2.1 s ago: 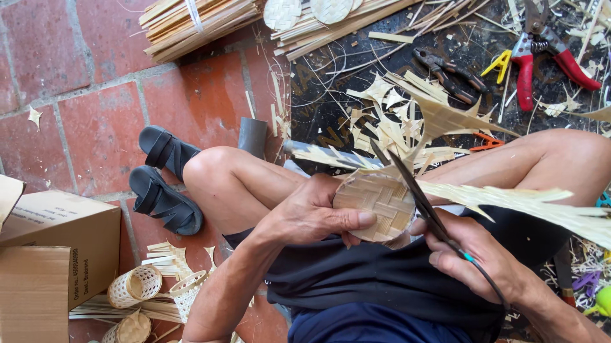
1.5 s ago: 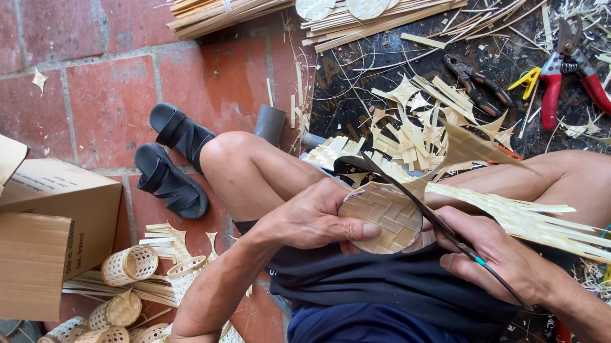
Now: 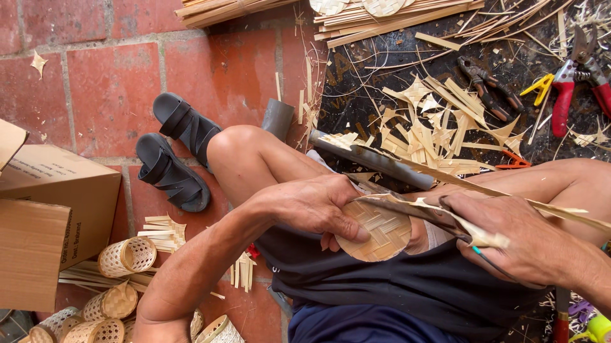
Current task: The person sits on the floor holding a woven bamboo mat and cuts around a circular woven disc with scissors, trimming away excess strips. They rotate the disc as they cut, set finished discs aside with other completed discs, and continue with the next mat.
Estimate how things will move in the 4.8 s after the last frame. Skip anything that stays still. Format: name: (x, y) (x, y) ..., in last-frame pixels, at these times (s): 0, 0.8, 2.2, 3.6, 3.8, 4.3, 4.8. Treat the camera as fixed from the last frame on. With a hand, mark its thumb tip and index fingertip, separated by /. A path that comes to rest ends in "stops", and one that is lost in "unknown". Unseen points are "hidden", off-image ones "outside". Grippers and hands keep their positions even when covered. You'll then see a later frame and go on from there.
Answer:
large black scissors: (441, 219) (459, 162) (417, 206) (439, 195) (441, 193) (468, 172) (478, 122)
dark-edged woven template disc: (374, 228) (361, 177) (345, 155) (380, 185) (379, 186) (366, 171) (388, 147)
woven bamboo mat: (496, 195) (568, 238) stops
left hand: (367, 238)/(355, 239) (360, 191)/(361, 189) (355, 162)/(355, 139) (385, 190)/(394, 168) (383, 190)/(392, 167) (369, 172)/(376, 155) (375, 140)/(390, 137)
right hand: (463, 247)/(432, 202) (394, 183)/(401, 182) (411, 236)/(399, 219) (451, 233)/(427, 191) (448, 230)/(428, 199) (453, 207)/(437, 184) (420, 152)/(432, 128)

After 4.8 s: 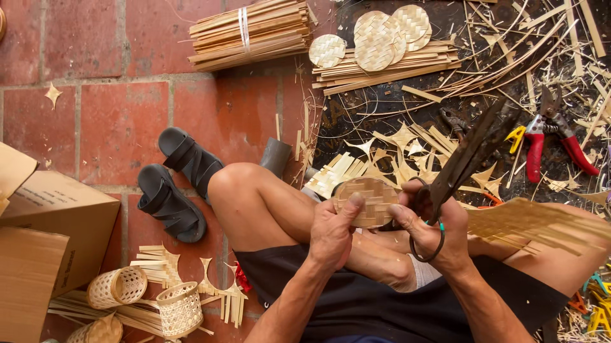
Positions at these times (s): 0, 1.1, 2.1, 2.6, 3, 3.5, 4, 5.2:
large black scissors: (445, 186) (545, 184) outside outside outside outside (610, 271) (464, 258)
dark-edged woven template disc: (367, 203) (486, 167) (580, 241) (610, 303) (529, 292) (499, 286) (496, 294) (433, 219)
woven bamboo mat: (525, 224) (525, 224) (492, 161) (574, 211) (571, 213) (540, 211) (507, 199) (353, 229)
left hand: (354, 198)/(369, 194) (602, 322)/outside (417, 145)/(416, 147) (481, 248)/(490, 239) (486, 291)/(493, 286) (457, 284)/(467, 272) (424, 250)/(460, 262) (411, 223)/(421, 207)
right hand: (395, 209)/(406, 187) (505, 179)/(512, 172) (600, 261)/(601, 252) outside (567, 303)/(602, 286) (545, 306)/(577, 291) (538, 305)/(566, 289) (440, 308)/(432, 239)

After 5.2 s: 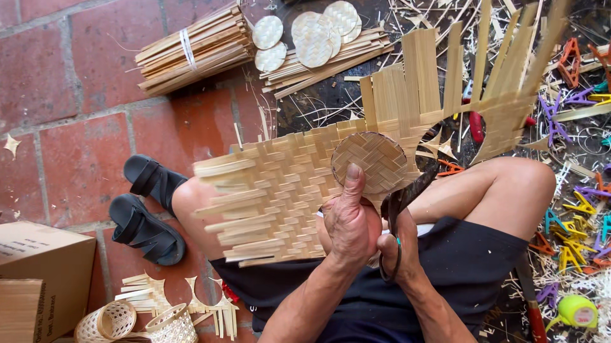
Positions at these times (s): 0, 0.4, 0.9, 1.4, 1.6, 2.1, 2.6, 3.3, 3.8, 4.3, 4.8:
large black scissors: (406, 195) (389, 205) (383, 208) (385, 213) (386, 212) (392, 216) (399, 218) (406, 223) (410, 223) stops
dark-edged woven template disc: (369, 164) (360, 167) (351, 177) (349, 186) (350, 189) (354, 195) (358, 195) (360, 211) (360, 218) (360, 222) (358, 225)
woven bamboo mat: (301, 191) (278, 194) (266, 190) (267, 195) (265, 193) (267, 188) (268, 182) (273, 172) (276, 165) (284, 163) (293, 156)
left hand: (349, 170)/(360, 157) (342, 170)/(353, 168) (339, 183)/(339, 174) (336, 189)/(335, 176) (338, 192)/(335, 178) (341, 197)/(342, 186) (347, 197)/(350, 187) (346, 209)/(354, 198) (347, 214)/(356, 202) (348, 217)/(358, 211) (347, 215)/(357, 210)
right hand: (387, 243)/(381, 189) (379, 234)/(368, 215) (365, 230)/(361, 218) (369, 238)/(369, 229) (375, 241)/(374, 229) (383, 245)/(380, 236) (393, 249)/(384, 231) (405, 254)/(395, 234) (415, 256)/(411, 238) (421, 253)/(403, 227) (428, 245)/(404, 217)

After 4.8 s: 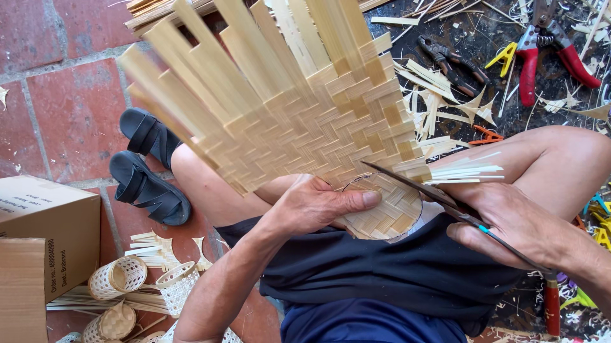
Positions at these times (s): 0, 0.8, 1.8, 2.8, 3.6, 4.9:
large black scissors: (445, 202) (435, 201) (483, 153) (489, 149) (396, 195) (394, 164)
dark-edged woven template disc: (382, 207) (370, 210) (328, 152) (378, 114) (339, 114) (350, 126)
woven bamboo mat: (305, 119) (323, 111) (258, 71) (478, 5) (447, 28) (486, 63)
left hand: (370, 195)/(381, 187) (361, 201)/(364, 203) (320, 146)/(331, 134) (381, 124)/(384, 114) (343, 115)/(343, 102) (359, 129)/(364, 112)
right hand: (461, 230)/(432, 195) (452, 228)/(444, 205) (429, 191)/(426, 166) (401, 138)/(420, 136) (390, 220)/(370, 207) (384, 199)/(369, 181)

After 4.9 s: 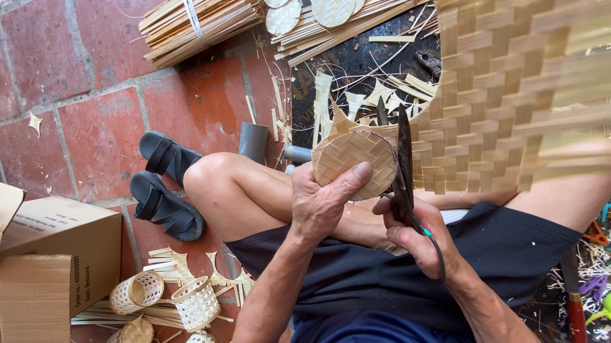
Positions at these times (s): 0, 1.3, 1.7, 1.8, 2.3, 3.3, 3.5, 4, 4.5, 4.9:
large black scissors: (404, 195) (432, 161) (453, 129) (458, 125) (475, 98) (508, 38) (450, 83) (455, 65) outside outside
dark-edged woven template disc: (356, 165) (389, 117) (411, 95) (418, 88) (438, 58) (476, 2) (414, 55) (410, 34) outside outside
woven bamboo mat: (487, 105) (525, 100) (551, 74) (557, 68) (573, 30) outside (488, 19) outside outside outside
fringed mat offcut with round holes: hidden (350, 63) (361, 37) (376, 19) outside outside (354, 7) outside outside outside
left hand: (365, 168)/(369, 150) (398, 119)/(404, 115) (416, 95)/(425, 91) (423, 87)/(431, 83) (444, 58)/(450, 59) outside/(473, 16) (432, 43)/(421, 55) (417, 35)/(424, 21) outside outside
right hand: (394, 231)/(379, 211) (439, 183)/(413, 181) (458, 160)/(432, 150) (459, 159)/(439, 143) (482, 130)/(461, 115) (531, 60)/(508, 53) (475, 90)/(465, 82) (480, 86)/(462, 72) (504, 35)/(487, 10) outside

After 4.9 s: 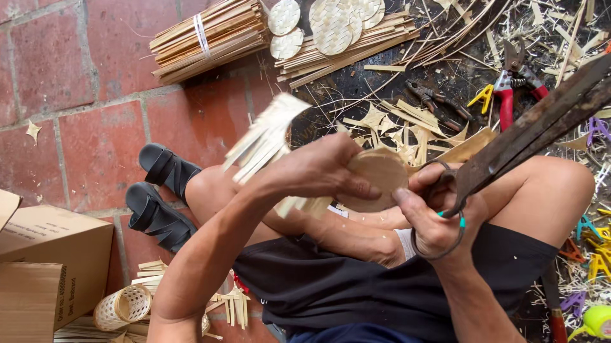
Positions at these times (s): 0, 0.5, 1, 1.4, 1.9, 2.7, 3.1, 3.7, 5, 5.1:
large black scissors: (482, 170) (459, 180) (389, 233) (387, 199) (389, 198) (396, 205) (400, 204) (410, 211) (451, 116) (466, 115)
dark-edged woven template disc: (373, 179) (362, 161) (327, 151) (344, 176) (343, 178) (343, 192) (346, 199) (342, 209) (389, 136) (398, 131)
pale woven bamboo disc: hidden hidden hidden hidden hidden hidden hidden hidden (353, 126) (352, 96)
fringed mat offcut with round holes: (269, 141) (314, 86) (294, 94) (313, 103) (314, 108) (295, 109) (295, 134) (265, 153) (286, 90) (286, 90)
left hand: (377, 192)/(368, 184) (370, 166)/(372, 149) (333, 151)/(332, 137) (352, 175)/(352, 162) (350, 178)/(351, 162) (352, 195)/(356, 177) (356, 203)/(360, 185) (352, 214)/(360, 196) (349, 108)/(359, 117) (343, 76)/(356, 85)
right hand: (402, 191)/(422, 179) (381, 181)/(396, 179) (376, 255)/(368, 237) (376, 233)/(369, 207) (384, 237)/(372, 212) (397, 237)/(385, 215) (407, 237)/(391, 214) (416, 237)/(404, 207) (408, 135)/(414, 127) (417, 132)/(422, 126)

